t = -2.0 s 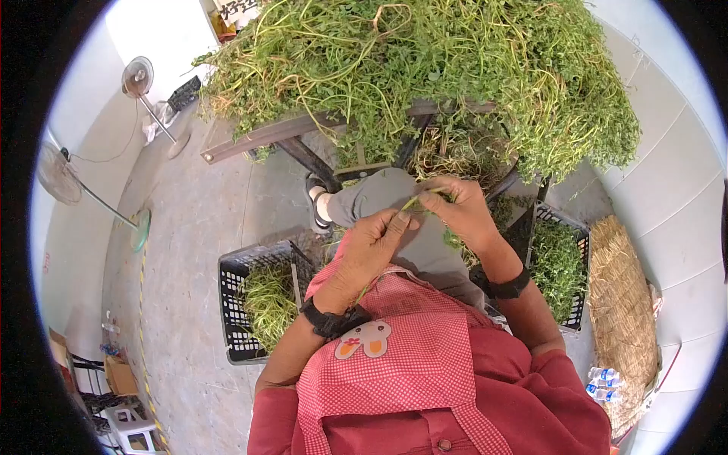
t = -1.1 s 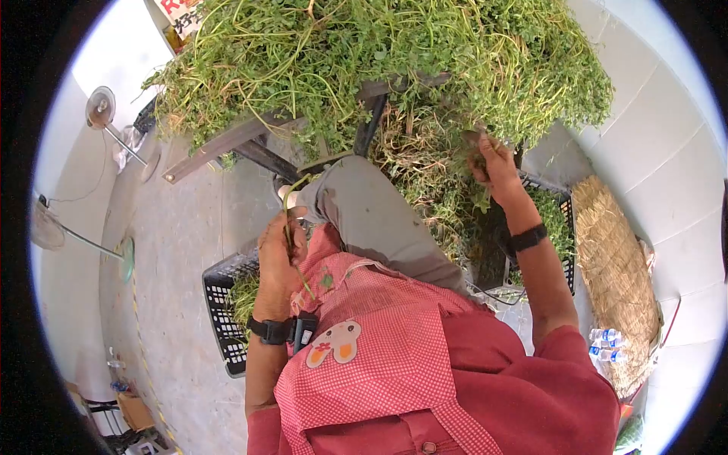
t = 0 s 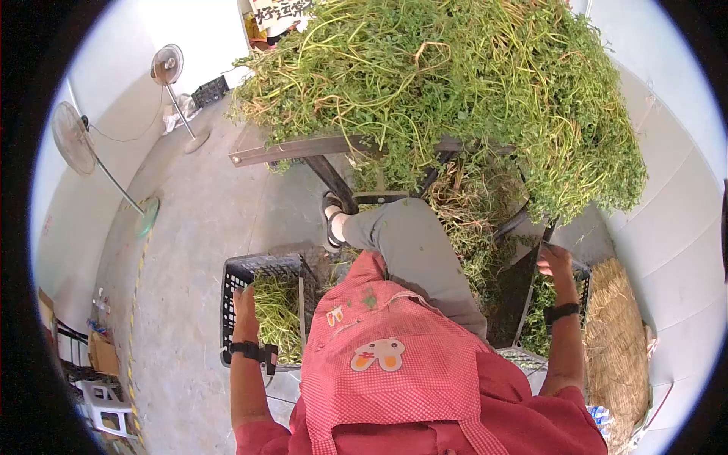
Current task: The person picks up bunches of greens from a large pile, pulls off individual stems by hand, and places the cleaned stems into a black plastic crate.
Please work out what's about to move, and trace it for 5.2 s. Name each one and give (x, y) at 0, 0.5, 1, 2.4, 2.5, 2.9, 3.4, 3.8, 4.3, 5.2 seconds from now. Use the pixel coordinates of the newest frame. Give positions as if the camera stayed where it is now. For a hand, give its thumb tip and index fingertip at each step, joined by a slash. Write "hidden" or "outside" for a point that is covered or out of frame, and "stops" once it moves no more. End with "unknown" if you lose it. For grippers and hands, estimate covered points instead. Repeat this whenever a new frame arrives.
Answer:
bunch of leafy green stems: hidden hidden hidden hidden hidden hidden hidden hidden (347, 132) (327, 134)
left hand: (250, 287)/(246, 285) (308, 267)/(311, 264) (327, 248)/(336, 249) (342, 132)/(338, 129) (340, 125)/(335, 123) (339, 126)/(329, 113) (344, 135)/(342, 122) (329, 105)/(333, 100) (326, 121)/(338, 122) (322, 133)/(325, 134)
right hand: (543, 247)/(542, 247) (441, 160)/(439, 159) (423, 147)/(435, 136) (436, 98)/(432, 102) (433, 90)/(431, 93) (429, 56)/(433, 54) (451, 67)/(442, 73) (448, 101)/(446, 101) (384, 107)/(376, 89) (349, 130)/(341, 121)

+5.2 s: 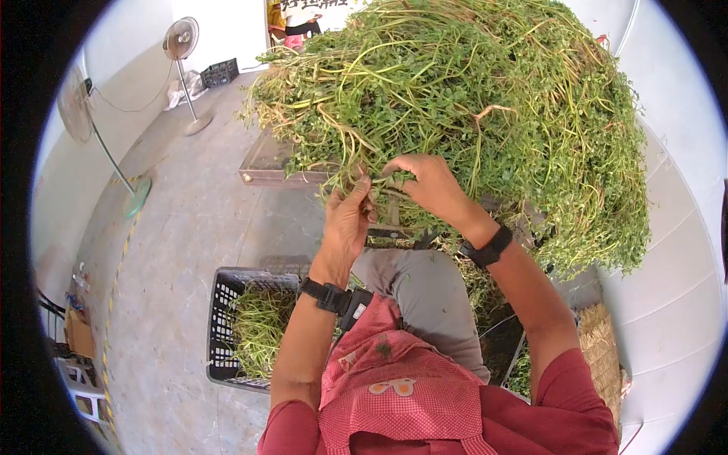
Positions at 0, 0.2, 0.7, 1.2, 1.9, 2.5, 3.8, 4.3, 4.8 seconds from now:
bunch of leafy green stems: (370, 180) (373, 177) (376, 185) (372, 212) (359, 223) (359, 224) (415, 335) (455, 323) (457, 330)
left hand: (365, 179)/(365, 177) (361, 188)/(364, 188) (372, 207)/(382, 210) (364, 239)/(376, 239) (348, 241)/(364, 243) (337, 254)/(346, 270) (383, 307)/(388, 320) (399, 307)/(425, 314) (443, 336)/(446, 332)
right hand: (397, 182)/(390, 169) (423, 165)/(421, 153) (422, 146)/(427, 132) (383, 158)/(376, 144) (387, 166)/(377, 148) (379, 152)/(365, 139) (416, 315)/(390, 279) (469, 297)/(453, 280) (452, 318)/(440, 296)

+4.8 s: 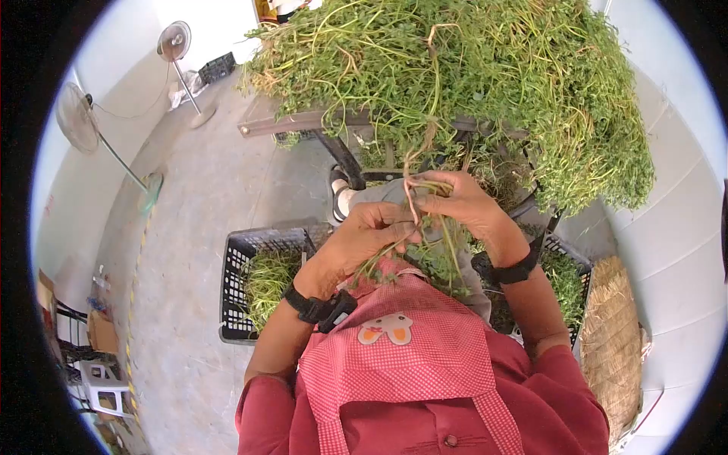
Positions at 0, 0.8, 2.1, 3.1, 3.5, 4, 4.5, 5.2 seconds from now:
bunch of leafy green stems: (428, 222) (433, 224) (434, 228) (425, 231) (422, 239) (428, 233) (418, 230) (418, 226)
left hand: (411, 226)/(417, 225) (405, 228)/(412, 236) (363, 195)/(365, 204) (408, 216)/(406, 215) (399, 217)/(400, 221) (349, 202)/(351, 217) (408, 204)/(405, 212) (434, 214)/(430, 212)
right hand: (418, 205)/(409, 192) (428, 191)/(424, 189) (437, 180)/(434, 183) (418, 192)/(419, 188) (431, 186)/(421, 186) (453, 169)/(430, 170) (447, 166)/(419, 158) (441, 159)/(413, 151)

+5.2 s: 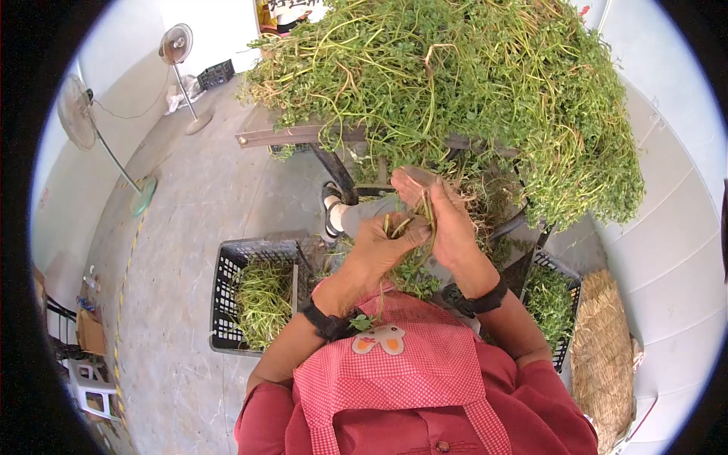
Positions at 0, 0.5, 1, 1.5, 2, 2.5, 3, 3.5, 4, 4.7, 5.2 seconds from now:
bunch of leafy green stems: (412, 241) (410, 246) (414, 241) (409, 240) (404, 250) (407, 257) (392, 254) (368, 253) (404, 243) (388, 247) (398, 254)
left hand: (427, 230)/(423, 228) (428, 233)/(417, 223) (430, 241)/(422, 236) (407, 230)/(403, 228) (406, 224)/(422, 232) (407, 241)/(409, 242) (340, 198)/(345, 219) (365, 194)/(370, 201) (415, 213)/(413, 221) (364, 202)/(370, 209) (414, 227)/(409, 227)
right hand: (435, 177)/(408, 169) (435, 182)/(415, 170) (437, 183)/(412, 172) (432, 189)/(417, 197) (429, 195)/(419, 205) (411, 216)/(410, 206) (476, 152)/(456, 157) (481, 158)/(460, 161) (445, 182)/(428, 183) (420, 219)/(420, 213) (417, 205)/(411, 203)

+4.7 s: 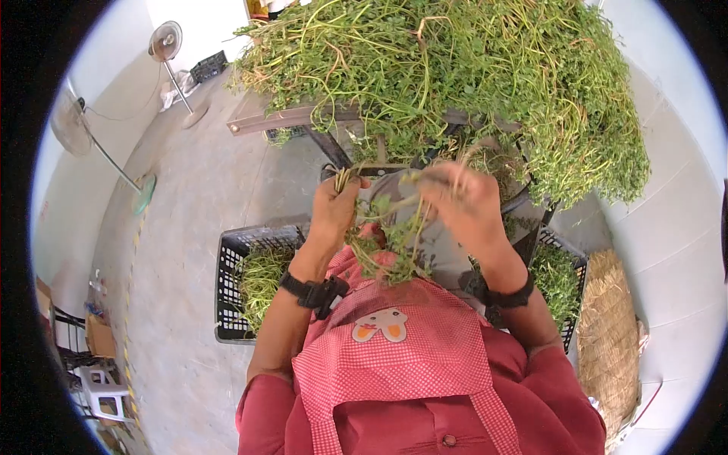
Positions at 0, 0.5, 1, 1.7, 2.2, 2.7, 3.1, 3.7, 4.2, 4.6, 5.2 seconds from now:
bunch of leafy green stems: (384, 227) (396, 235) (400, 240) (352, 245) (388, 244) (384, 243) (391, 244) (402, 250) (417, 253) (402, 248) (407, 234)
left hand: (358, 182)/(365, 189) (411, 205)/(406, 206) (405, 218)/(404, 218) (311, 177)/(320, 192) (339, 163)/(353, 183) (346, 177)/(362, 196) (356, 184)/(371, 202) (364, 188)/(374, 213) (371, 182)/(379, 212) (372, 182)/(382, 216) (359, 183)/(376, 201)
right hand: (416, 197)/(416, 190) (413, 183)/(407, 181) (412, 195)/(409, 192) (469, 186)/(472, 173) (428, 225)/(419, 199) (399, 250)/(398, 223) (406, 244)/(404, 224) (432, 222)/(440, 217) (515, 212)/(517, 197) (402, 252)/(400, 239) (472, 239)/(459, 238)

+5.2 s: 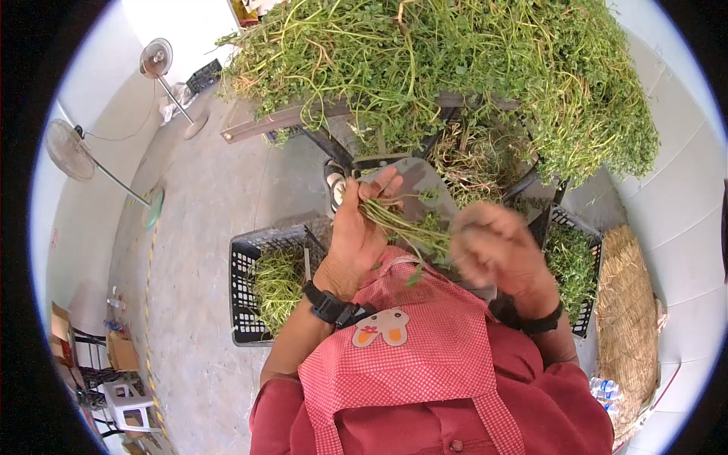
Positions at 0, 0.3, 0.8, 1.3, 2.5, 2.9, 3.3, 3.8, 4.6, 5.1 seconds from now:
bunch of leafy green stems: (404, 227) (403, 211) (411, 232) (409, 224) (409, 253) (412, 259) (410, 251) (392, 233) (408, 217) (419, 235)
left hand: (351, 179)/(368, 197) (350, 172)/(373, 194) (361, 182)/(378, 203) (346, 187)/(366, 194) (366, 183)/(364, 215) (374, 189)/(371, 225) (355, 183)/(351, 225) (350, 179)/(370, 219) (407, 210)/(418, 207) (423, 228)/(434, 224)
right hand: (468, 231)/(454, 231) (420, 237)/(409, 243) (425, 308)/(421, 308) (430, 254)/(424, 260) (411, 239)/(412, 238) (415, 234)/(419, 234) (562, 218)/(584, 206) (400, 255)/(405, 231) (436, 214)/(443, 191) (426, 205)/(432, 206)

